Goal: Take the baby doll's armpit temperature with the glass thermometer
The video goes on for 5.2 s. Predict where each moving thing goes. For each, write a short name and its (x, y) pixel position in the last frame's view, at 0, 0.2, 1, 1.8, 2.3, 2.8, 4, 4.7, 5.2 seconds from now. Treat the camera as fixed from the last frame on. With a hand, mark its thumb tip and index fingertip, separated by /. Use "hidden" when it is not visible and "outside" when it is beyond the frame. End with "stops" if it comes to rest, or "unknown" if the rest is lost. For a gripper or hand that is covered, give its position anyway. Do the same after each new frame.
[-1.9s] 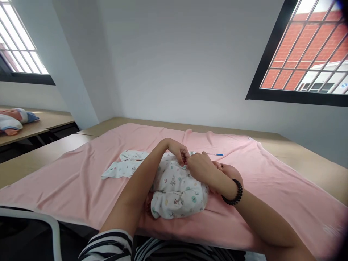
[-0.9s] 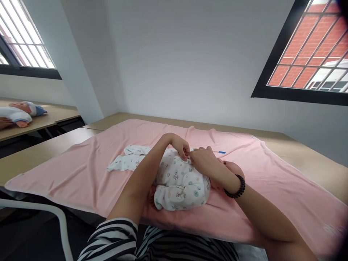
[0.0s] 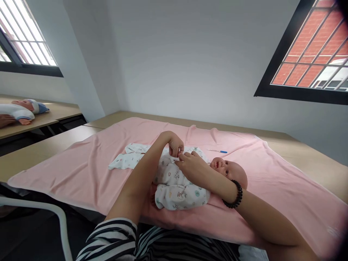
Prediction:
left hand: (173, 158)/(178, 156) (174, 158)/(178, 156) (171, 162)/(177, 158) (171, 164)/(177, 159) (171, 164)/(175, 159) (171, 162)/(176, 158) (171, 161)/(177, 154) (170, 160)/(172, 153) (185, 161)/(181, 156)
right hand: (185, 167)/(180, 167) (185, 168)/(178, 166) (182, 167)/(178, 162) (188, 169)/(177, 165) (184, 168)/(178, 165) (185, 169)/(177, 161) (188, 172)/(175, 161) (206, 164)/(194, 149) (215, 160)/(203, 157)

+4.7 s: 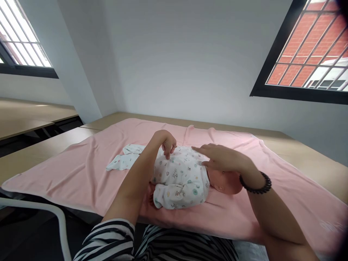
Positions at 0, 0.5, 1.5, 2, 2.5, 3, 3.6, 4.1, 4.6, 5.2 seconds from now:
glass thermometer with blue end: (214, 150) (214, 150) (214, 150) (214, 150) (214, 150) (214, 150) (214, 150) (211, 144) (223, 89) (238, 101)
left hand: (168, 160)/(170, 153) (183, 161)/(179, 156) (184, 160)/(184, 158) (187, 155)/(189, 146) (183, 148)/(187, 143) (177, 150)/(182, 148) (176, 150)/(182, 147) (189, 133)/(192, 128) (194, 110)/(196, 94) (195, 109)/(195, 104)
right hand: (203, 162)/(192, 148) (212, 159)/(200, 156) (210, 165)/(205, 167) (214, 156)/(204, 154) (209, 155)/(204, 156) (211, 160)/(206, 157) (220, 150)/(217, 146) (217, 144)/(221, 145) (244, 95)/(248, 93) (247, 112)/(251, 108)

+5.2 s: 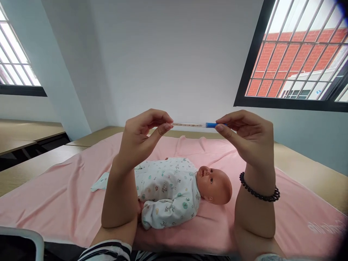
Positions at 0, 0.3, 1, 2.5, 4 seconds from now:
glass thermometer with blue end: (195, 125) (193, 125) (191, 126) (211, 128) (229, 116)
left hand: (173, 127)/(172, 123) (172, 125)/(171, 122) (174, 124)/(173, 122) (195, 149)/(200, 128) (131, 107)/(127, 104)
right hand: (217, 128)/(219, 124) (213, 129)/(211, 125) (209, 132)/(206, 128) (193, 135)/(193, 132) (228, 117)/(228, 121)

